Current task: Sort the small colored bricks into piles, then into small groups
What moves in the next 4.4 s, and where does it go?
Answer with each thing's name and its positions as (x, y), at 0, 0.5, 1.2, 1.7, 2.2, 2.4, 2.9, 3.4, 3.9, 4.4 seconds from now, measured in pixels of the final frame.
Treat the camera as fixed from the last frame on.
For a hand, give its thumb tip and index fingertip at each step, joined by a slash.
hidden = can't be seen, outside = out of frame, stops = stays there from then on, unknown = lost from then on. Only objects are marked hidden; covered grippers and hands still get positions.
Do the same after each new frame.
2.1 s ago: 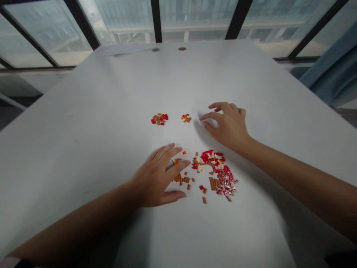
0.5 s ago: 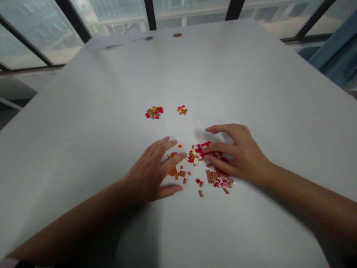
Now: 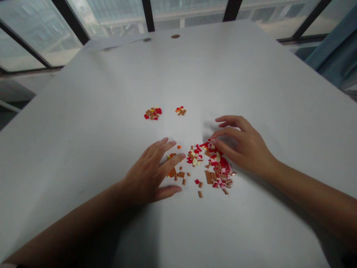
small red brick: (211, 141) (213, 138) (193, 114) (188, 112) (185, 110) (185, 110) (185, 110) (185, 110) hidden hidden
small red brick: hidden hidden hidden hidden hidden hidden (204, 148) (200, 134) (185, 107) hidden
right hand: (214, 141)/(211, 141) (218, 136)/(216, 137) (196, 115)/(194, 116) (194, 110)/(191, 112) (203, 142)/(198, 145) (204, 144)/(199, 147) (205, 147)/(202, 149) (200, 131)/(200, 131) (186, 103)/(187, 104) (192, 107)/(191, 109)

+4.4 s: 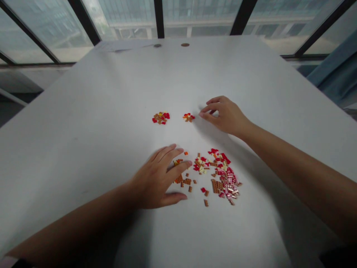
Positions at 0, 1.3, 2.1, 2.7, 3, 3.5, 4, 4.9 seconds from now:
small red brick: hidden (194, 128) (197, 122) (196, 120) (194, 118) stops
right hand: (200, 114)/(198, 115) (196, 129)/(194, 128) (195, 119)/(198, 121) (202, 119)/(197, 121) (211, 122)/(197, 119) (214, 159)/(206, 163) (220, 159)/(210, 165) (216, 157)/(212, 156)

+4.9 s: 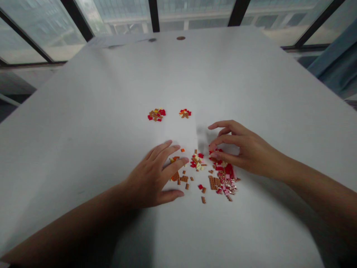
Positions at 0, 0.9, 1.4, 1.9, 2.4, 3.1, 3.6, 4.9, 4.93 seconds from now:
small cream brick: (211, 153) (193, 117) hidden hidden hidden hidden hidden hidden hidden
small red brick: hidden hidden hidden hidden (207, 163) (196, 118) (193, 111) (190, 113) (190, 113)
left hand: (181, 191)/(187, 161) (183, 189)/(187, 167) stops
right hand: (213, 153)/(210, 152) (200, 120)/(194, 118) (211, 164)/(200, 165) (211, 161)/(205, 161) (214, 161)/(207, 161) (197, 116)/(197, 117) (196, 110)/(192, 109) (207, 114)/(199, 114) (209, 118)/(200, 118)

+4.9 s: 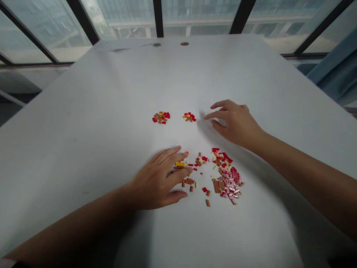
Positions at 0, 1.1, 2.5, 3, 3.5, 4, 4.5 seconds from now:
left hand: (185, 191)/(190, 172) (200, 205)/(203, 174) (197, 206)/(206, 187) (196, 201)/(201, 172) (212, 246)/(217, 192) (193, 193)/(194, 177) (187, 181)/(194, 171)
right hand: (212, 122)/(203, 122) (225, 157)/(208, 153) (224, 157)/(209, 156) (227, 157)/(212, 157) (226, 157)/(212, 158) (220, 174)/(216, 176) (217, 155)/(213, 157)

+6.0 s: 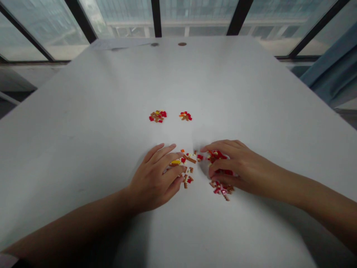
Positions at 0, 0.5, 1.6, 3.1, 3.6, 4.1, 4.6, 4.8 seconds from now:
thin brown brick: hidden hidden hidden (196, 122) (196, 113) (195, 113) hidden hidden
right hand: (211, 173)/(211, 178) (201, 116)/(200, 120) (204, 119)/(189, 108) (205, 121)/(200, 126) (197, 113)/(187, 109) (197, 112)/(190, 107) (209, 123)/(201, 121) (226, 143)/(211, 148)

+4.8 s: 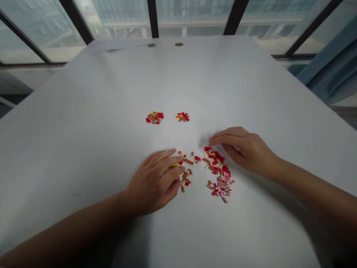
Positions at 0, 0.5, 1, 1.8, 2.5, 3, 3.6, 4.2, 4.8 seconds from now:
small tan brick: hidden hidden hidden hidden (215, 133) (191, 115) (190, 114) hidden hidden
left hand: (178, 177)/(184, 172) (184, 194)/(187, 158) (181, 184)/(186, 160) unknown
right hand: (224, 143)/(209, 149) (223, 149)/(214, 152) (228, 154)/(214, 157) (213, 151)/(210, 149) (217, 134)/(216, 133) (193, 114)/(190, 115) (194, 115)/(188, 114) (224, 150)/(211, 145) (223, 156)/(210, 159)

